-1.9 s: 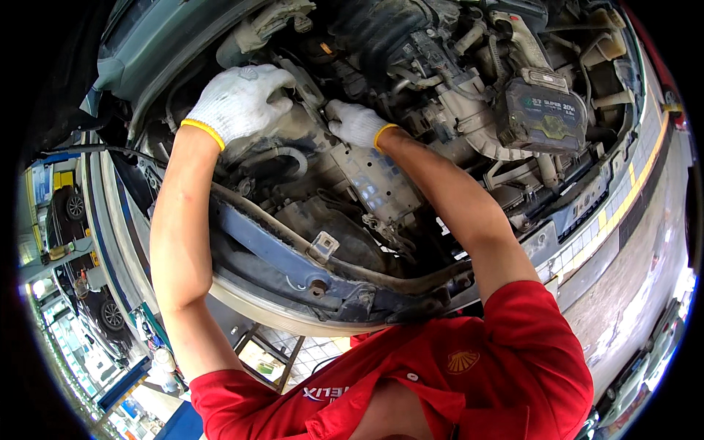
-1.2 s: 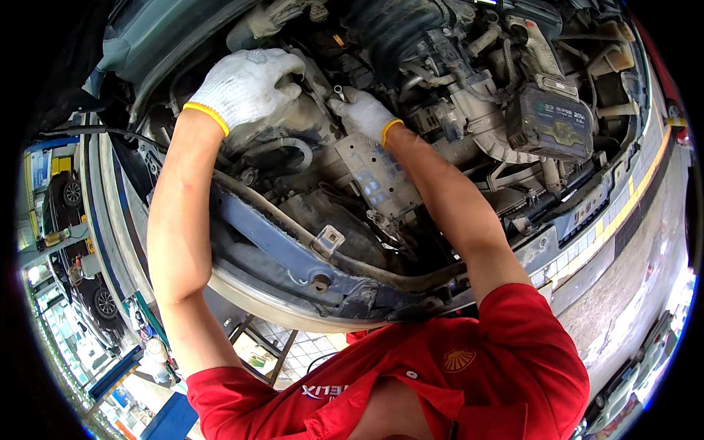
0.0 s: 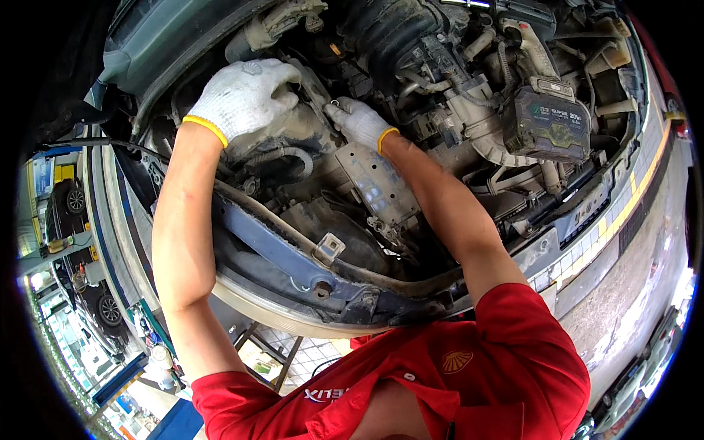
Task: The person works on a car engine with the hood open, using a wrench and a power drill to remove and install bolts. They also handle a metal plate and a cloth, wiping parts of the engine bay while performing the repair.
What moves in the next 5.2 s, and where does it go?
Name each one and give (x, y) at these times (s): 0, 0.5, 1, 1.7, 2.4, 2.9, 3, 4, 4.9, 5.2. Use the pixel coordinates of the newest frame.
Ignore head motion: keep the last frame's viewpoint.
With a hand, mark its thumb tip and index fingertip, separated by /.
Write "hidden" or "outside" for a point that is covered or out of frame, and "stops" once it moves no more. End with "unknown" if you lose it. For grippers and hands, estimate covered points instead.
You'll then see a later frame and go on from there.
right hand: (324, 112)/(331, 113) (324, 108)/(326, 114) (327, 110)/(331, 109) (321, 108)/(329, 104) (333, 107)/(340, 100) (331, 107)/(333, 108) (333, 107)/(336, 107) (335, 106)/(339, 106) (330, 110)/(332, 103) (328, 108)/(328, 109)

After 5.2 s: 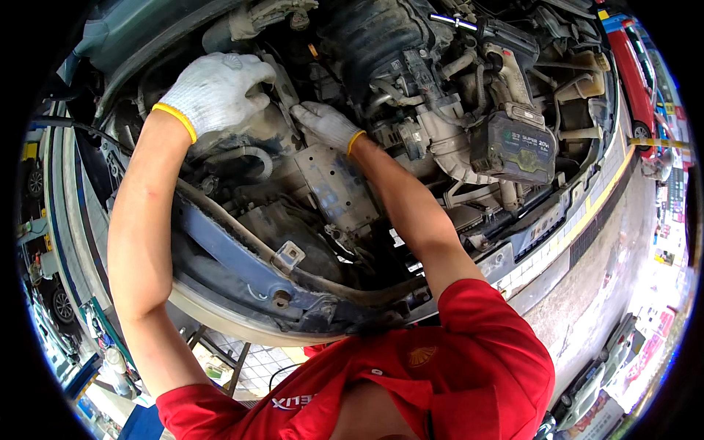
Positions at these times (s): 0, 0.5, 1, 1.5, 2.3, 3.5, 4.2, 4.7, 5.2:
right hand: (294, 109)/(292, 110) (294, 107)/(295, 105) (292, 110)/(291, 111) (293, 109)/(297, 105) (295, 109)/(292, 111) (304, 109)/(307, 97) (308, 109)/(306, 98) (298, 108)/(299, 107) (291, 105)/(290, 108)

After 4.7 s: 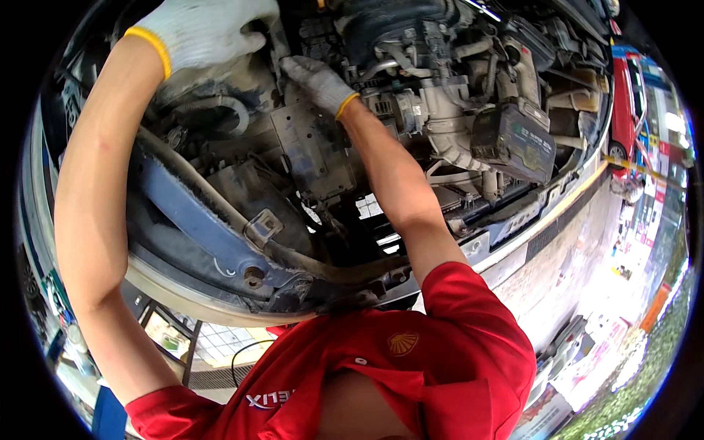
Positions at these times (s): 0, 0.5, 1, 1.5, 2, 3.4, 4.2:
left hand: (260, 32)/(261, 19) (246, 37)/(259, 11) (244, 43)/(257, 14) (251, 38)/(261, 17) (251, 35)/(260, 15) (240, 65)/(237, 48) (238, 64)/(238, 48)

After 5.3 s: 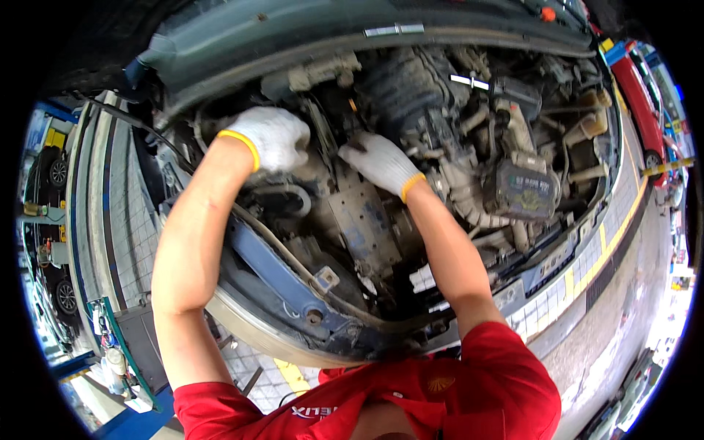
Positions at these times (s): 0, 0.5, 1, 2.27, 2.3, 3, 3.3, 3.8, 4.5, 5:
cordless impact driver: (519, 141) (519, 141) (519, 141) (519, 141) (519, 141) (490, 115) (493, 120) (471, 152) (434, 193) (477, 217)
silver combination wrench: hidden hidden (431, 6) hidden hidden (326, 323) (327, 323) (324, 331) (322, 332) (322, 320)
left hand: (300, 158)/(293, 145) (305, 161)/(302, 144) (293, 159)/(293, 140) (314, 141)/(329, 105) (317, 144)/(335, 114) (310, 310)/(312, 306) (308, 309)/(304, 305) (305, 309)/(303, 300) (302, 312)/(300, 305) (307, 311)/(301, 306)
right hand: (341, 151)/(351, 148) outside (352, 26)/(351, 22) (331, 133)/(331, 135) (332, 142)/(331, 143) (506, 111)/(498, 112) (509, 99)/(498, 105) (483, 127)/(493, 127) (448, 177)/(429, 175) (503, 189)/(481, 212)

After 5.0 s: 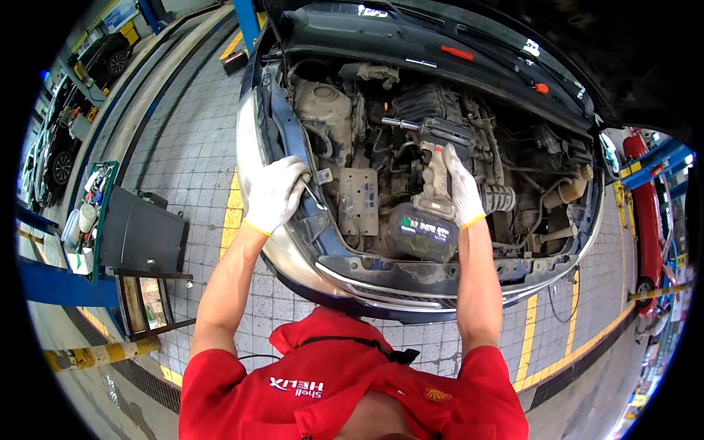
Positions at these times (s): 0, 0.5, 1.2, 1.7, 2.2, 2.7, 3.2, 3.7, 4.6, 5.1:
cordless impact driver: (436, 181) (467, 210) (514, 318) (547, 376) (572, 356) (609, 304) (627, 246) (623, 218) (623, 189) (622, 187)
silver combination wrench: (310, 191) (309, 195) (486, 297) (549, 332) (578, 330) (608, 281) (603, 209) (590, 169) (580, 152) (585, 154)
left hand: (305, 180)/(305, 170) (305, 180)/(305, 173) (368, 220)/(372, 217) (544, 341)/(535, 344) (577, 334)/(574, 332) (608, 282)/(604, 282) (603, 210)/(602, 216) (590, 161)/(591, 165) (581, 151)/(581, 155) (587, 153)/(585, 156)
right hand: (449, 148)/(434, 162) (489, 178)/(471, 184) (542, 311)/(521, 296) (558, 380)/(551, 365) (575, 351)/(580, 346) (609, 304)/(612, 298) (627, 247)/(628, 245) (622, 217)/(622, 215) (625, 185)/(622, 188) (622, 184)/(621, 185)

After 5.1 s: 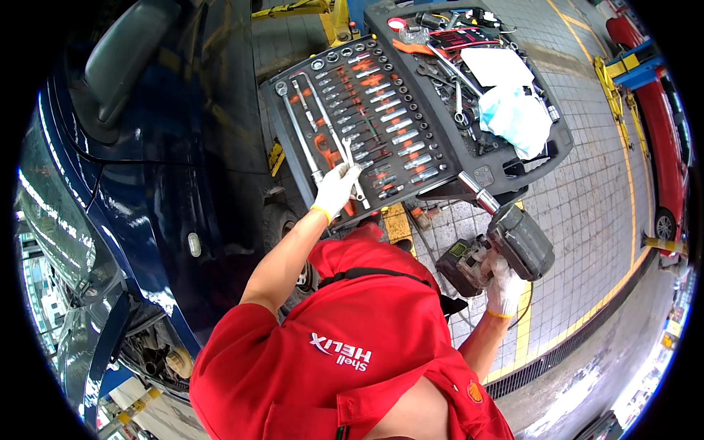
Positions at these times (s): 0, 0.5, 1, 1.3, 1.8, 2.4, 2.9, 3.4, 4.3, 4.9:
cordless impact driver: (495, 253) (497, 254) (500, 260) (504, 257) (499, 240) (492, 238) (515, 212) (501, 134) (480, 145) (480, 145)
silver combination wrench: (354, 172) (368, 169) (307, 144) (312, 145) (375, 159) (382, 150) (270, 149) (290, 146) (362, 151) (386, 146)
tool cart drawer with socket set: (357, 126) (360, 125) (360, 125) (360, 125) (360, 125) (360, 125) (356, 130) (340, 137) (394, 120) hidden
left hand: (360, 167)/(362, 172) (375, 174)/(372, 173) (312, 151)/(306, 156) (319, 152)/(314, 155) (376, 167)/(371, 169) (379, 159)/(374, 158) (275, 149)/(281, 149) (292, 150)/(301, 150) (361, 144)/(369, 147) (385, 137)/(390, 141)
right hand: (494, 249)/(497, 241) (497, 254)/(497, 248) (499, 262)/(502, 253) (509, 254)/(508, 243) (505, 233)/(501, 223) (498, 232)/(496, 220) (540, 185)/(517, 184) (508, 96)/(499, 107) (383, 187)/(386, 184) (386, 191)/(396, 189)

